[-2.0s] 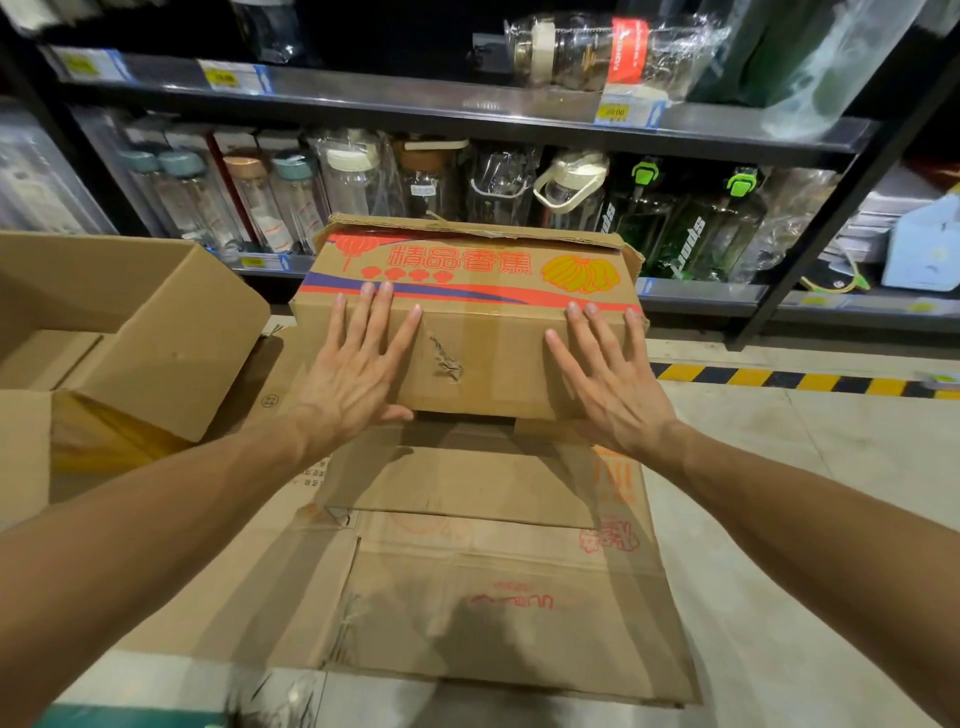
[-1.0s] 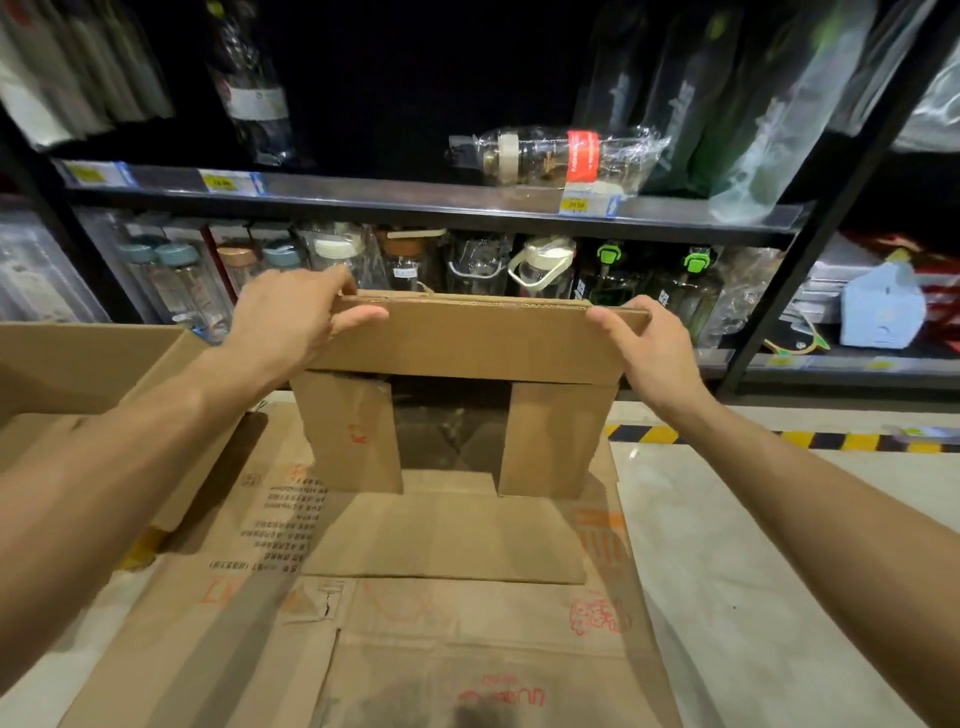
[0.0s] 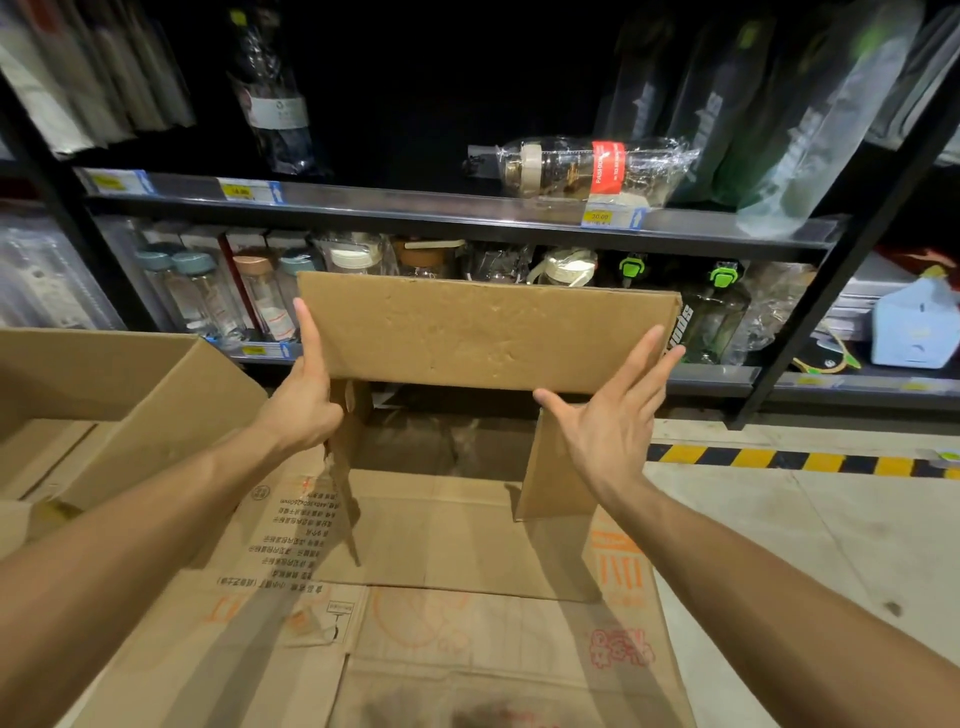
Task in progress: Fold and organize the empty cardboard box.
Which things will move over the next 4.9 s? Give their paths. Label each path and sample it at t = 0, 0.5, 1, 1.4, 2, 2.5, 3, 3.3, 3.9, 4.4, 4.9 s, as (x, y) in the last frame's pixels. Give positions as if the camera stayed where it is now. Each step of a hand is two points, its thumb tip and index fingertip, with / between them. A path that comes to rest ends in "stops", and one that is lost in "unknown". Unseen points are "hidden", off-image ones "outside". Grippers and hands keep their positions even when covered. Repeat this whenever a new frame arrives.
brown banana box with red and blue print: (468, 428) (454, 426) (389, 432) (401, 436) (481, 464) (470, 508) (475, 531) (445, 558) (417, 578) (374, 582) (374, 582)
yellow cake box with brown interior: (105, 428) (105, 428) (105, 428) (105, 428) (105, 428) (105, 428) (105, 428) (105, 428) (105, 428) (105, 428) outside
left hand: (335, 402)/(297, 296) (298, 409)/(273, 301) (201, 394)/(163, 272) (196, 421)/(181, 283) (402, 434)/(368, 473) (455, 543)/(449, 516) (448, 588)/(432, 570) (415, 624)/(392, 638) (397, 492)/(377, 458) (35, 489)/(6, 459) outside
right hand: (532, 388)/(662, 336) (542, 425)/(631, 323) (503, 455)/(581, 332) (578, 443)/(623, 331) (778, 399)/(689, 423) (729, 546)/(714, 529) (654, 596)/(689, 592) (634, 632)/(677, 597) (492, 507)/(514, 469) (251, 477)/(312, 425) outside/(79, 440)

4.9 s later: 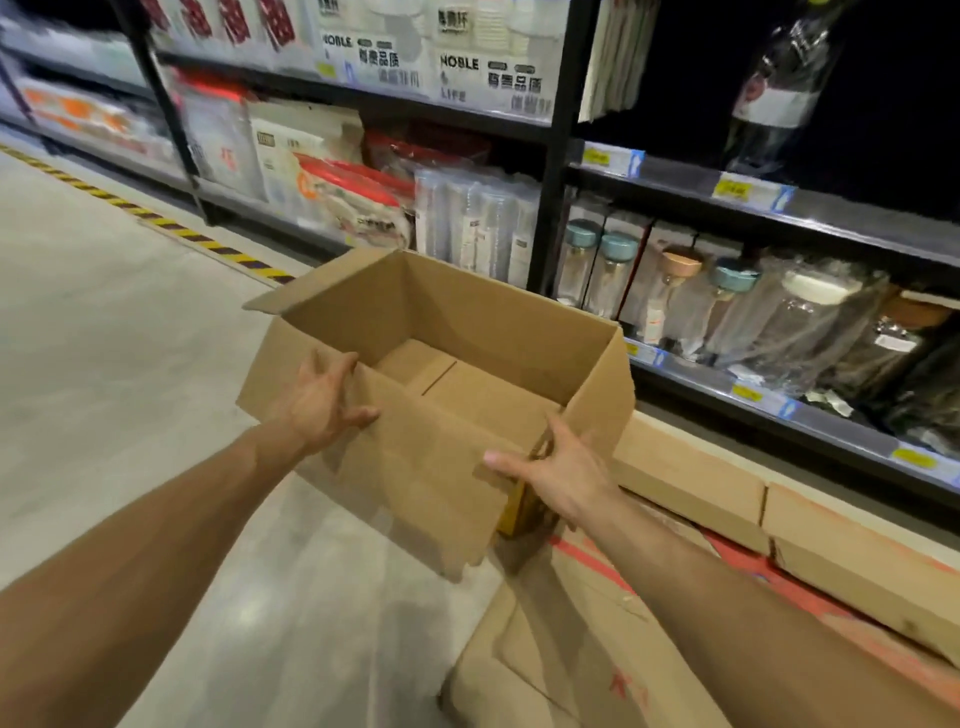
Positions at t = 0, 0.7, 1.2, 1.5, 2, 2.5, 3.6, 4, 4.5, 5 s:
yellow cake box with brown interior: (447, 398) (417, 315) (439, 301) (434, 294) (383, 277) (387, 290) (272, 257) (291, 281) (260, 248) (284, 272)
left hand: (384, 408)/(355, 359) (392, 369)/(351, 358) (389, 377)/(352, 359) (392, 374)/(358, 358) (318, 346)/(302, 324) (329, 349)/(308, 341) (303, 228)/(289, 209) (309, 248)/(288, 243) (224, 401)/(292, 298) (250, 442)/(336, 333)
right hand: (480, 450)/(548, 401) (482, 435)/(533, 435) (489, 425)/(542, 436) (482, 424)/(535, 433) (472, 424)/(532, 422) (477, 424)/(553, 398) (524, 294)/(584, 314) (511, 323)/(566, 362) (360, 423)/(486, 341) (321, 480)/(407, 386)

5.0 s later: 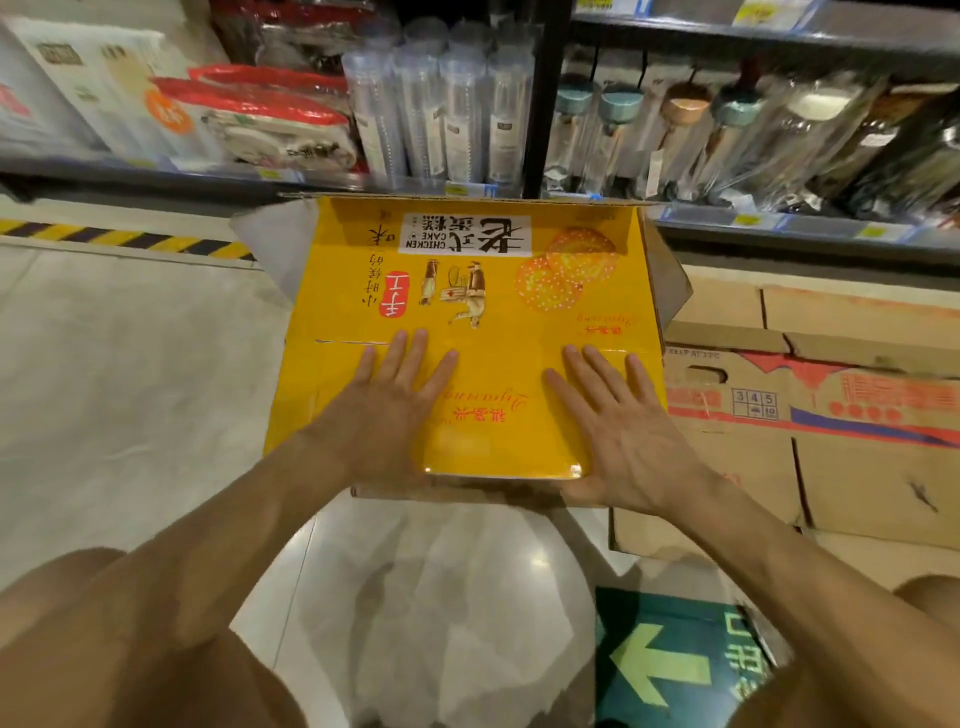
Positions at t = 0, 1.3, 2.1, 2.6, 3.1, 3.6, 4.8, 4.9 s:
yellow cake box with brown interior: (468, 345) (471, 351) (482, 350) (473, 353) (508, 351) (545, 370) (415, 385) (396, 374)
left hand: (445, 479)/(451, 346) (312, 387)/(321, 279) (346, 303)/(332, 283) (273, 257)/(299, 293) (383, 323)/(363, 314) (449, 388)/(415, 324) (418, 425)/(398, 376) (426, 420)/(407, 374)
right hand: (543, 486)/(552, 371) (603, 405)/(624, 290) (673, 292)/(674, 286) (701, 295)/(662, 340) (702, 362)/(694, 365) (712, 401)/(733, 399) (577, 425)/(606, 412) (555, 409)/(579, 389)

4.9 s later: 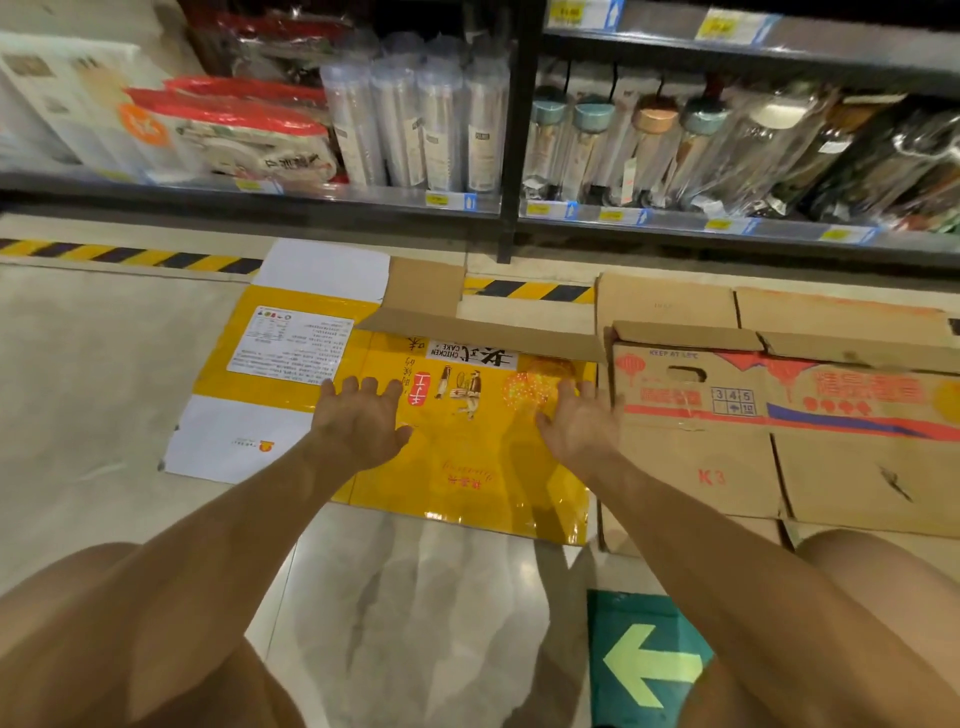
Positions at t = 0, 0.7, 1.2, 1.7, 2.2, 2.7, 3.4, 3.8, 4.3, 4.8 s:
left hand: (411, 426)/(390, 381) (502, 364)/(461, 312) unknown
right hand: (540, 412)/(563, 391) (596, 390)/(626, 343) unknown

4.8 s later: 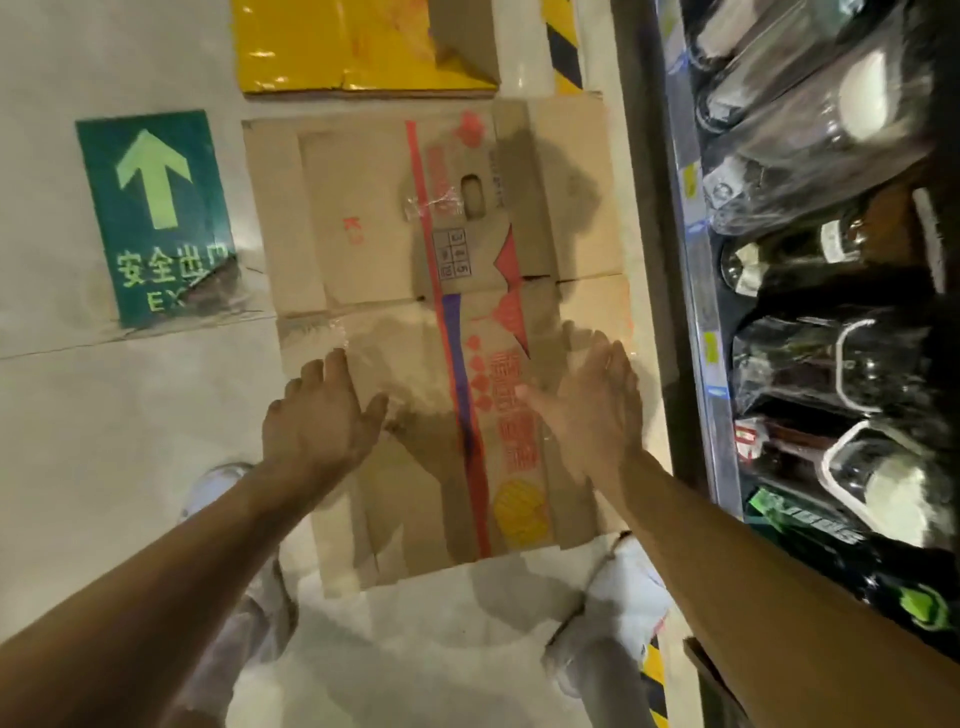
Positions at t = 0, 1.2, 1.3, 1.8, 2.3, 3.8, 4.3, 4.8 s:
brown banana box with red and blue print: (435, 338) (448, 340) (450, 338) (411, 318) hidden hidden outside outside
large flattened brown carton with orange print: (585, 255) (586, 282) (590, 278) (597, 234) hidden hidden hidden outside
left hand: (385, 391)/(339, 359) (346, 341)/(334, 351) (357, 342)/(344, 344) (276, 316)/(258, 335) unknown
right hand: (512, 382)/(600, 331) (566, 302)/(604, 299) (560, 305)/(592, 298) (548, 287)/(594, 273) unknown

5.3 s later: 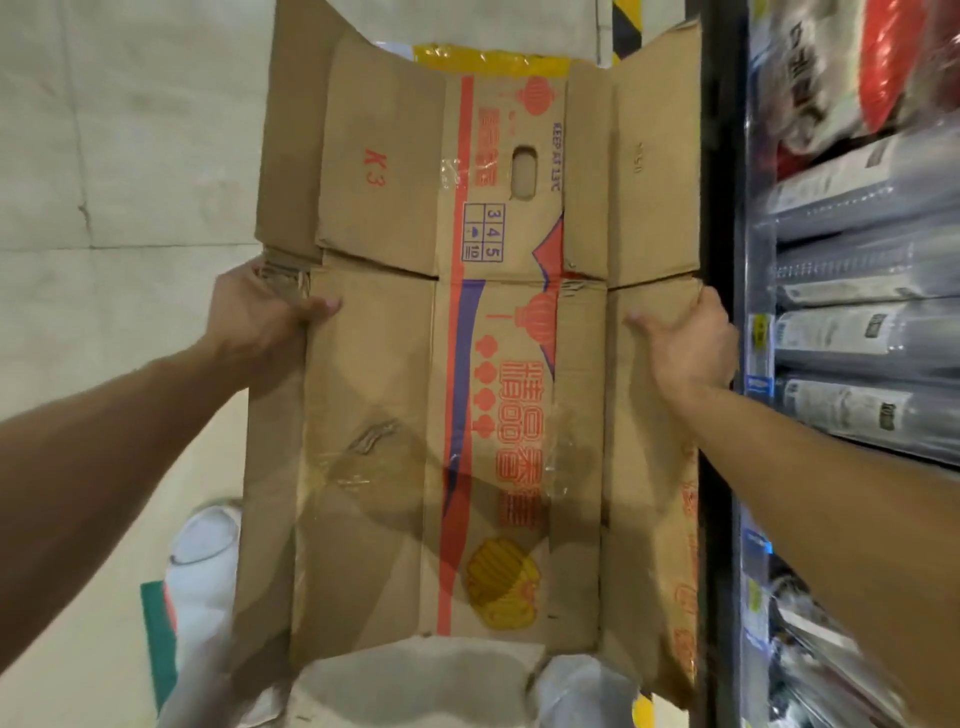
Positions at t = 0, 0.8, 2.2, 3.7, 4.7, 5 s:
brown banana box with red and blue print: (458, 338) (451, 335) (449, 362) hidden hidden hidden
yellow cake box with brown interior: (492, 62) (478, 55) (468, 20) hidden hidden hidden
large flattened brown carton with orange print: (653, 285) (633, 307) (662, 307) hidden hidden hidden
left hand: (342, 303)/(321, 280) (338, 307)/(324, 303) (305, 343)/(285, 334) unknown
right hand: (627, 308)/(678, 308) (604, 324)/(667, 322) (602, 348)/(629, 325) unknown

